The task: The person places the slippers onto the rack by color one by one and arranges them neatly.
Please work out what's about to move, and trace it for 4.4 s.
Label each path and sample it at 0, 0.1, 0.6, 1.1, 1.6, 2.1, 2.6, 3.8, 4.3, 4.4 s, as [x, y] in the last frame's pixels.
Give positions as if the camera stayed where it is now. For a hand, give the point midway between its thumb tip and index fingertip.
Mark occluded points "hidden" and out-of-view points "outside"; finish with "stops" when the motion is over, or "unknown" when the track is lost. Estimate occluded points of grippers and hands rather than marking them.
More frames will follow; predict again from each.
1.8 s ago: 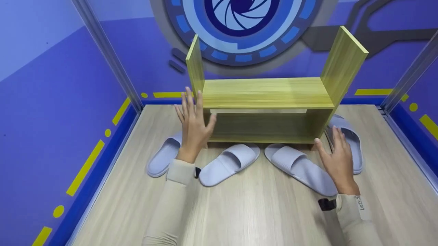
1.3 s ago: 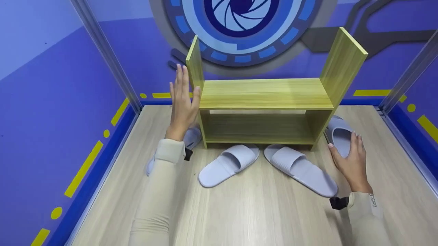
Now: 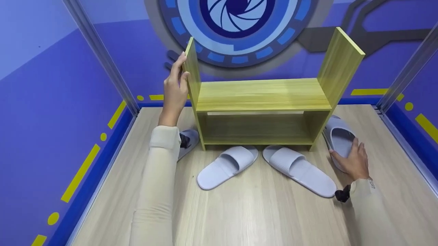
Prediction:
thick-soled lavender slipper: [342, 143] [342, 143] [341, 142] [340, 141] [340, 144] [341, 148] [343, 154] [347, 165] [351, 171] [352, 172]
right hand: [345, 147] [345, 146] [345, 141] [344, 141] [343, 145] [344, 148] [347, 154] [353, 165] [359, 171] [360, 173]

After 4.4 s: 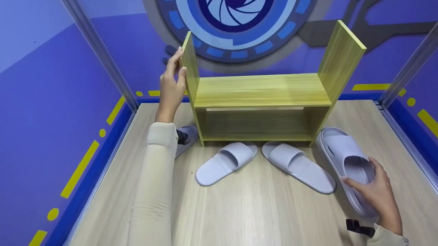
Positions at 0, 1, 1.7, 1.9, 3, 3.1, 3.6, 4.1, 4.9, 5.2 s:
thick-soled lavender slipper: [351, 168] [333, 157] [312, 130] [308, 127] [290, 100] [290, 99] [286, 94] [284, 91] [281, 90] [280, 88]
right hand: [359, 170] [344, 159] [324, 134] [319, 130] [299, 102] [298, 102] [292, 93] [289, 87] [286, 85] [285, 83]

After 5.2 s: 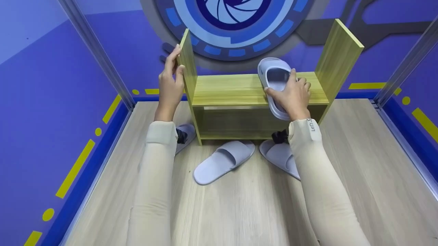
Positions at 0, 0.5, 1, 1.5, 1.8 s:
left hand: [186, 60] [186, 60] [186, 59] [184, 62] [185, 79]
right hand: [282, 82] [282, 81] [282, 79] [291, 69] [295, 63]

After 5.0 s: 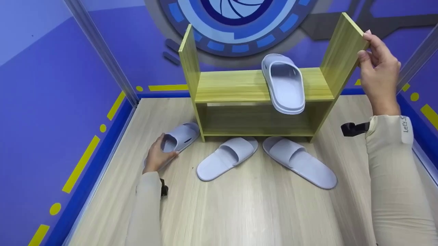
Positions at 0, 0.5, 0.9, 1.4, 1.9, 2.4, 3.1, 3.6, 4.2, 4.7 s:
thick-soled lavender slipper: [170, 146] [169, 149] [165, 150] [169, 154] [178, 152] [193, 148] [211, 139] [223, 123] [230, 108] [234, 101]
left hand: [173, 145] [171, 148] [166, 150] [171, 153] [179, 151] [192, 149] [207, 141] [216, 127] [224, 112] [230, 104]

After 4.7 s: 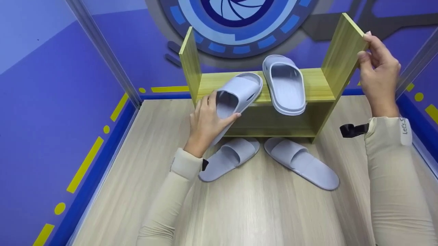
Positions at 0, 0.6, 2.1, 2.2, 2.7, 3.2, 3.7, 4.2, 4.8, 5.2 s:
thick-soled lavender slipper: [233, 102] [236, 101] [239, 97] [239, 97] [241, 97] [244, 94] [246, 91] [248, 88] stops
left hand: [230, 106] [233, 102] [239, 94] [239, 94] [241, 93] [244, 90] [246, 87] [249, 84] [251, 81] [252, 79]

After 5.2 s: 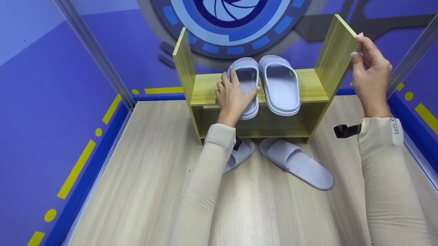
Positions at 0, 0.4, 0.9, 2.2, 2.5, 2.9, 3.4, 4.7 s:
left hand: [247, 80] [248, 77] [234, 71] [179, 55] [181, 56] stops
right hand: [354, 49] [356, 48] [364, 58] [314, 137] [307, 146] [298, 155] [295, 160] [290, 163]

